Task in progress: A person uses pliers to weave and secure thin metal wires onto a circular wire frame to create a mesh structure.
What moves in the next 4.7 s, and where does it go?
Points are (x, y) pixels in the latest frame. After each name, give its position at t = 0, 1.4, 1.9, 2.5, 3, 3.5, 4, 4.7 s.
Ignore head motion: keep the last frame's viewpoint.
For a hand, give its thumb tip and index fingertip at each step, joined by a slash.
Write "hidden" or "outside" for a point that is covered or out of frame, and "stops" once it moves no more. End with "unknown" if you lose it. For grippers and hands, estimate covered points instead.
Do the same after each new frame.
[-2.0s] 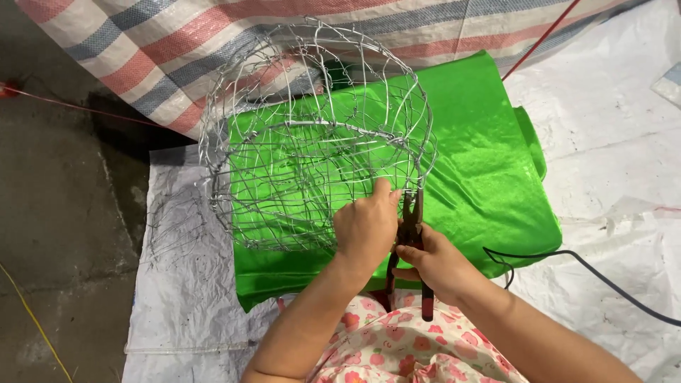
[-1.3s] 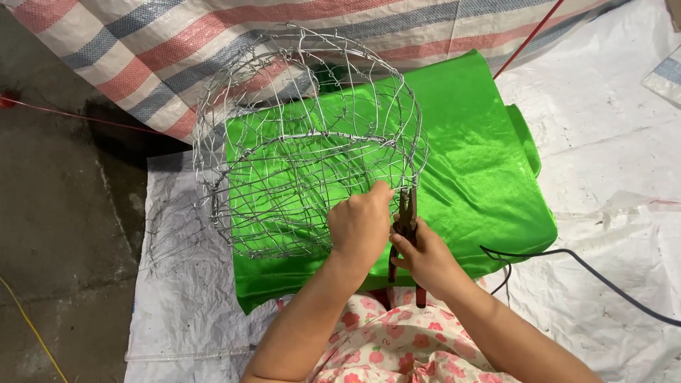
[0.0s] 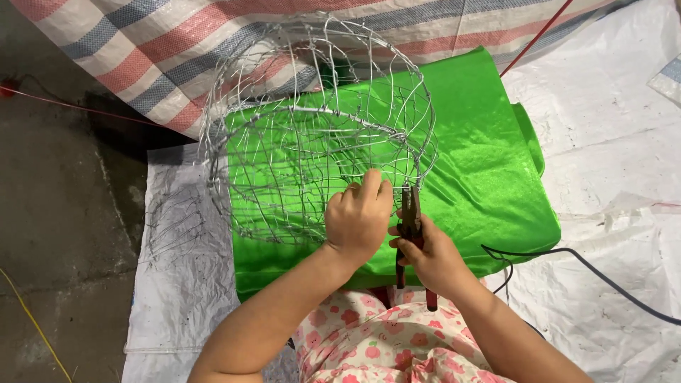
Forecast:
silver wire mesh frame: (319, 132) (322, 130) (315, 129) (307, 134) (295, 134) (316, 142) (331, 119) (314, 139)
pliers with red and black handles: (411, 234) (417, 232) (429, 243) (430, 267) (449, 224) (442, 175) (428, 206) (418, 260)
left hand: (377, 176)/(379, 189) (381, 186)/(386, 194) (372, 188)/(377, 202) (365, 204)/(364, 211) (344, 214)/(338, 207) (226, 190)/(204, 164) (297, 171)/(258, 129) (342, 161)/(308, 108)
right hand: (401, 241)/(398, 217) (403, 235)/(407, 218) (424, 254)/(408, 243) (427, 280)/(405, 266) (435, 243)/(427, 208) (426, 187)/(428, 147) (414, 213)/(418, 180) (410, 278)/(393, 242)

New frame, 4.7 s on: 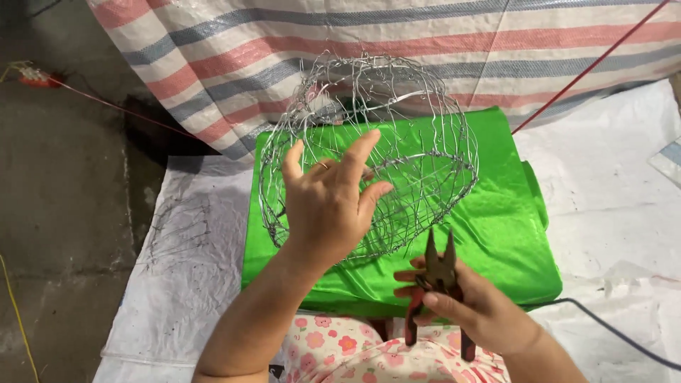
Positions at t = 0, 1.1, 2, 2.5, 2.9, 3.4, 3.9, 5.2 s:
silver wire mesh frame: (368, 157) (385, 153) (386, 152) (391, 154) stops
pliers with red and black handles: (439, 283) (448, 239) (453, 240) (456, 242) (456, 245) (450, 244) (445, 246) (449, 261)
left hand: (387, 181)/(372, 129) (404, 202)/(405, 160) (408, 204)/(412, 168) (413, 211)/(421, 174) (413, 214)/(421, 176) (410, 224)/(421, 182) (407, 221)/(422, 186) (413, 214)/(426, 194)
right hand: (431, 299)/(416, 263) (442, 262)/(418, 228) (456, 268)/(431, 234) (461, 269)/(427, 225) (458, 268)/(432, 243) (441, 269)/(442, 232) (434, 252)/(443, 226) (438, 279)/(418, 245)

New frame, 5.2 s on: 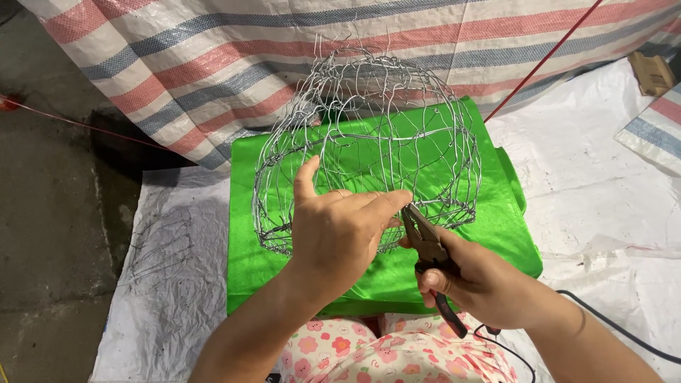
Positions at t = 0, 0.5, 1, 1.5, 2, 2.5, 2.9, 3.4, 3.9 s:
silver wire mesh frame: (367, 153) (365, 154) (357, 157) (353, 157) (340, 156) (336, 159) (355, 159) (379, 149) (391, 147)
pliers with red and black handles: (433, 255) (430, 241) (415, 317) (417, 338) (470, 219) (457, 206) (489, 206) (501, 203) (511, 211)
left hand: (393, 212)/(404, 191) (388, 213)/(402, 189) (381, 217)/(377, 178) (357, 196)/(350, 167) (330, 195)/(312, 173) (328, 207)/(312, 178) (252, 238)/(257, 190) (326, 228)/(276, 181) (331, 211)/(314, 187)
right hand: (424, 275)/(402, 242) (419, 260)/(416, 226) (410, 334)/(390, 307) (416, 369)/(393, 335) (448, 230)/(447, 199) (428, 217)/(438, 195) (454, 210)/(464, 199) (473, 208)/(487, 192) (486, 212)/(494, 197)

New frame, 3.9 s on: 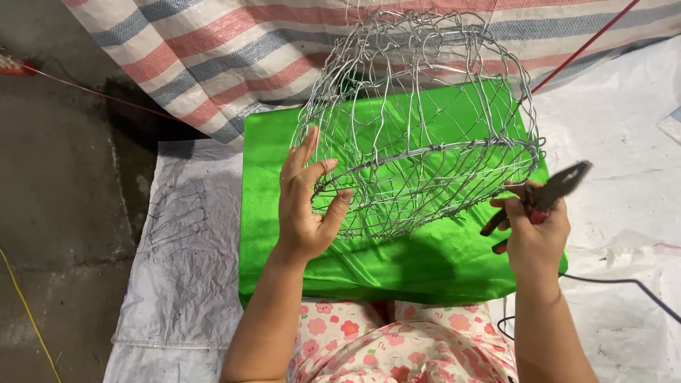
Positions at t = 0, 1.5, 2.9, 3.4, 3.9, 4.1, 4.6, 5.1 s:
pliers with red and black handles: (541, 199) (419, 255) (398, 245) (390, 247) (390, 241) (395, 239) stops
left hand: (352, 190)/(335, 164) (376, 200)/(327, 185) (378, 200)/(330, 185) (376, 200)/(330, 188) (378, 201)/(332, 189) (380, 203)/(332, 189) stops
right hand: (512, 200)/(522, 184) (415, 278)/(392, 249) (398, 262)/(369, 250) (396, 265)/(361, 249) (389, 254)/(360, 244) (394, 249)/(369, 241) (385, 256)/(365, 241) (393, 252)/(365, 238)

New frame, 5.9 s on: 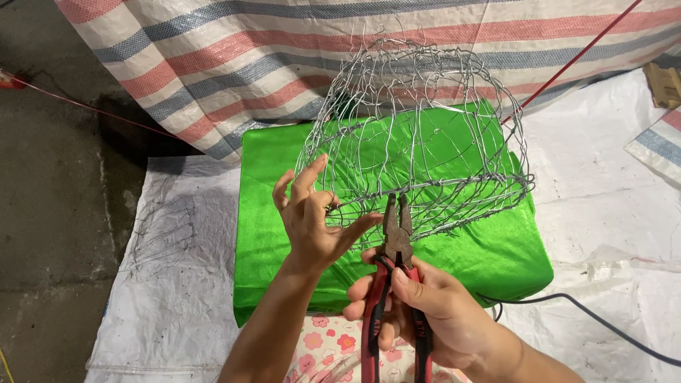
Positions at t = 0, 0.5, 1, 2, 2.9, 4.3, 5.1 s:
pliers with red and black handles: (397, 256) (400, 255) (399, 253) (537, 217) (521, 205) (542, 178) (547, 173)
left hand: (385, 217)/(337, 204) (385, 217)/(335, 202) (387, 217)/(340, 205) (386, 226)/(328, 193) (382, 217)/(318, 192) (378, 179)/(348, 152) (380, 182)/(367, 190)
right hand: (399, 273)/(367, 257) (397, 266)/(373, 256) (390, 264)/(374, 254) (507, 222)/(532, 181) (493, 209)/(510, 170) (521, 187)/(531, 153) (526, 183)/(539, 149)

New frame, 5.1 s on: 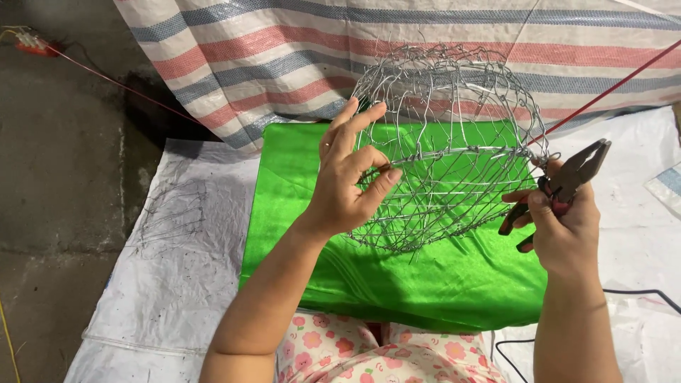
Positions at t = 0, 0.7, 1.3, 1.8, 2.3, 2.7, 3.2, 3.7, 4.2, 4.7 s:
silver wire mesh frame: (442, 147) (440, 149) (433, 147) (439, 145) (423, 146) (417, 145) (427, 143) stops
pliers with red and black handles: (559, 187) (563, 180) (550, 176) (544, 185) (520, 189) (506, 197) (458, 248) (454, 242) (453, 243) (458, 277)
left hand: (400, 172)/(386, 179) (408, 168)/(388, 172) (392, 165)/(377, 172) (389, 168)/(372, 176) (421, 165)/(395, 112) (444, 157)/(441, 129) (439, 182)/(428, 176) (431, 192)/(430, 185) (419, 190)/(430, 187) (443, 203)/(430, 186)
right hand: (538, 195)/(553, 164) (540, 188)/(556, 159) (530, 183)/(544, 152) (521, 191)/(540, 153) (498, 199)/(515, 156) (483, 208)/(498, 163) (459, 268)/(436, 227) (445, 258)/(433, 236) (444, 258)/(447, 229) (457, 299)/(434, 275)

